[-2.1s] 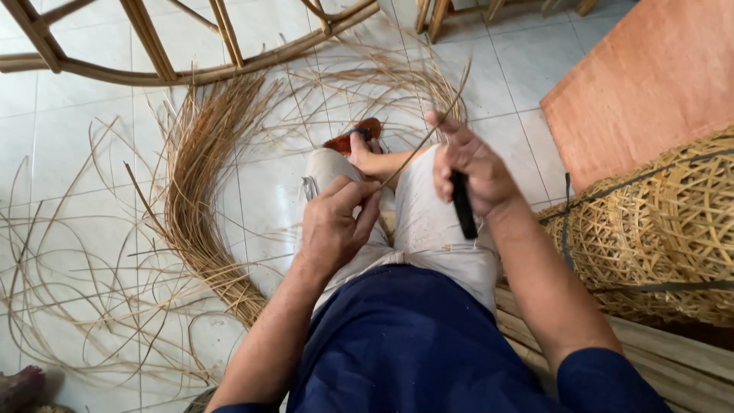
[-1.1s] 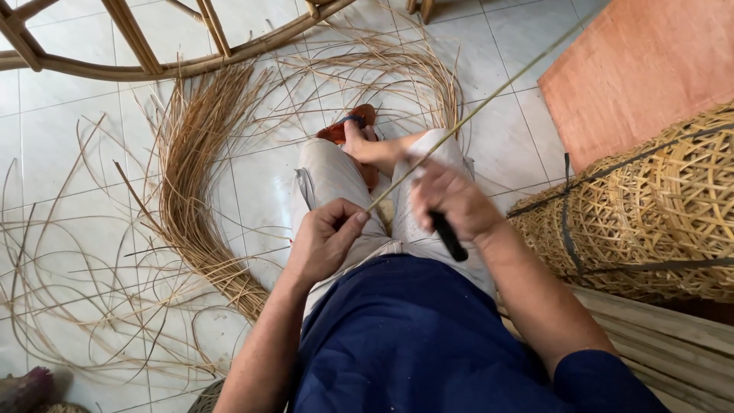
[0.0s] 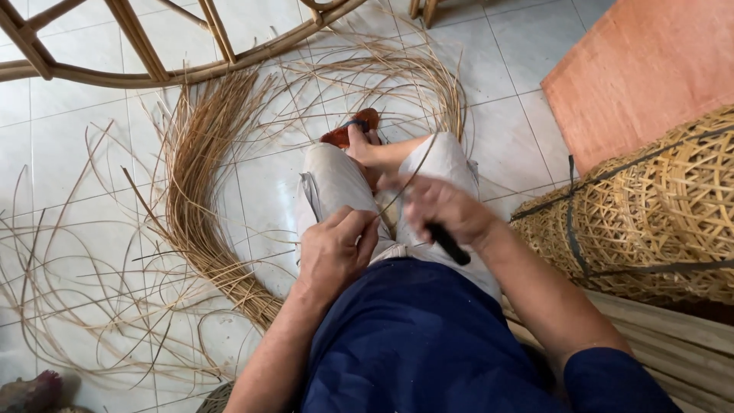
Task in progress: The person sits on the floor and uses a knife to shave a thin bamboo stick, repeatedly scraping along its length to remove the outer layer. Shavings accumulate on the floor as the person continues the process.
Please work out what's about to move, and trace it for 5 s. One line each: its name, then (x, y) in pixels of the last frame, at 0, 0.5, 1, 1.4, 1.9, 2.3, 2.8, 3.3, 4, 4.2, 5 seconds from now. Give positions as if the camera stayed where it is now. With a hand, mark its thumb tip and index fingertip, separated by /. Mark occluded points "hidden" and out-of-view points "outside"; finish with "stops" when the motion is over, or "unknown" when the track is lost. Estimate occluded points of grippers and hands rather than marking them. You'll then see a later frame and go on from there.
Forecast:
black-handled knife: (417, 212) (422, 202) (438, 176) (436, 184) (456, 172) (400, 230) (398, 227) (437, 199) (430, 216) (440, 193) (411, 216)
thin bamboo stick: (419, 166) (449, 151) (415, 156) (423, 141) (445, 142) (449, 139) (432, 162) (450, 158) (442, 164) (452, 141) (445, 152)
left hand: (378, 222)/(374, 226) (373, 221)/(371, 223) (366, 218)/(369, 223) (365, 220)/(369, 226) (369, 230)/(371, 236) (371, 223)/(375, 228) (380, 222)/(379, 225) (367, 227)/(370, 227) (373, 236)/(383, 235) (377, 237)/(385, 235) (384, 226)/(394, 217)
right hand: (412, 201)/(398, 201) (413, 208)/(396, 178) (423, 179)/(410, 159) (423, 184)/(401, 154) (456, 174)/(436, 130) (409, 231)/(384, 194) (406, 229)/(384, 198) (429, 199)/(406, 168) (423, 214)/(397, 183) (437, 191)/(419, 157) (409, 225)/(392, 185)

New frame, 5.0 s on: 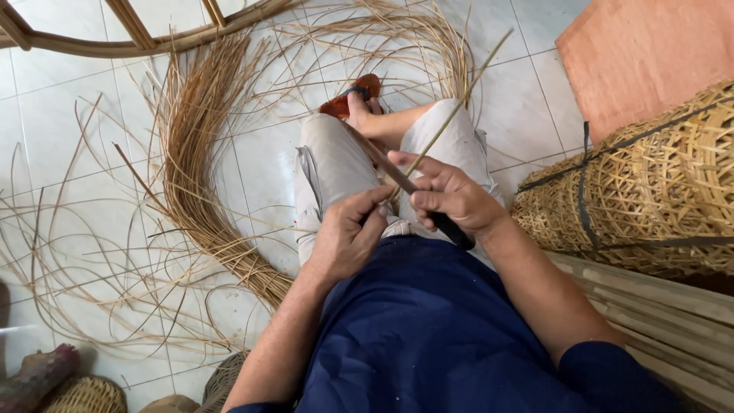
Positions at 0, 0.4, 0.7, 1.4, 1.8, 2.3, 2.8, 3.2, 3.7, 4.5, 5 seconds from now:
black-handled knife: (413, 192) (395, 200) (397, 202) (397, 204) (394, 209) (428, 183) (439, 179) (408, 214) (444, 176) (417, 200) (415, 208)
thin bamboo stick: (450, 119) (432, 120) (439, 132) (433, 115) (427, 113) (438, 122) (437, 120) (422, 128) (434, 126) (433, 114) (442, 117)
left hand: (383, 203)/(394, 192) (402, 202)/(406, 212) (389, 205)/(389, 214) (393, 206)/(393, 213) (398, 210)/(400, 208) (381, 207)/(387, 204) (376, 211)/(386, 218) (376, 203)/(385, 206) (374, 208)/(378, 202) (375, 206)/(380, 212) (363, 206)/(369, 218)
right hand: (410, 201)/(392, 158) (394, 215)/(377, 168) (390, 215)/(377, 169) (392, 216)/(382, 161) (391, 222)/(377, 166) (422, 187)/(402, 153) (426, 182)/(402, 140) (433, 224)/(394, 170) (432, 185)/(409, 147) (417, 196)/(390, 165) (416, 202)/(395, 159)

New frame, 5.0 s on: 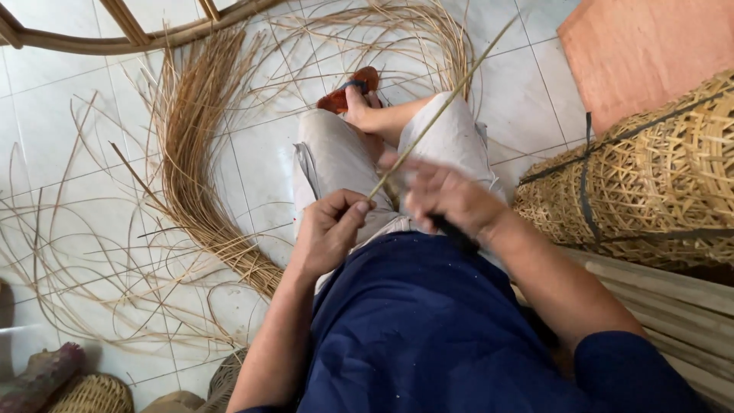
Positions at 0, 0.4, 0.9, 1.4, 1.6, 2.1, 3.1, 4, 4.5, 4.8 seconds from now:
black-handled knife: (415, 204) (407, 213) (417, 197) (446, 171) (421, 196) (415, 206) (435, 180) (415, 199) (447, 166) (459, 164)
thin bamboo stick: (442, 110) (430, 134) (410, 137) (429, 119) (412, 147) (427, 117) (426, 132) (414, 126) (428, 139) (429, 142)
left hand: (363, 203)/(369, 215) (371, 205)/(376, 215) (369, 209)/(369, 206) (368, 208)/(371, 204) (370, 211)/(374, 211) (371, 205)/(375, 211) (375, 211)/(386, 199) (378, 204)/(383, 206) (372, 208)/(381, 192) (370, 215)/(378, 202)
right hand: (416, 198)/(394, 155) (411, 212)/(387, 173) (414, 200)/(391, 159) (434, 174)/(413, 134) (418, 200)/(395, 164) (413, 195)/(394, 154) (423, 186)/(397, 150) (414, 196)/(387, 157) (434, 170)/(413, 135) (446, 158)/(429, 121)

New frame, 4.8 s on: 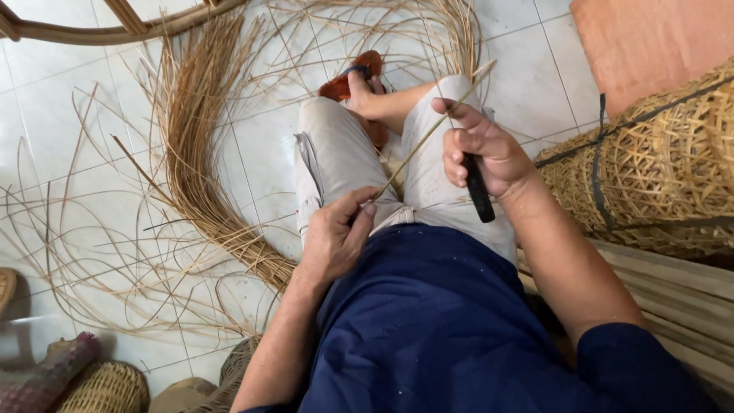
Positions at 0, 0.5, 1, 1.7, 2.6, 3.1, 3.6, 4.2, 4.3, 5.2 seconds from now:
black-handled knife: (464, 151) (419, 184) (404, 192) (397, 195) (396, 201) (397, 204) (392, 202) (395, 197) (402, 194) (464, 160)
thin bamboo stick: (434, 128) (431, 129) (431, 128) (429, 133) (423, 121) (428, 127) (424, 125) (428, 128) (427, 133) (437, 113)
left hand: (373, 206)/(380, 192) (384, 192)/(393, 192) (389, 198)/(398, 192) (388, 197)/(389, 207) (399, 202)/(400, 206) (401, 204)/(403, 201) (389, 204)/(389, 205) (383, 202)/(382, 202) (385, 202)/(385, 198) (378, 199)/(387, 202)
right hand: (451, 145)/(433, 106) (416, 192)/(389, 155) (403, 196)/(385, 159) (396, 212)/(382, 165) (392, 220)/(371, 164) (393, 221)/(369, 165) (389, 217)/(371, 163) (389, 211)/(371, 162) (401, 205)/(379, 160) (445, 158)/(425, 112)

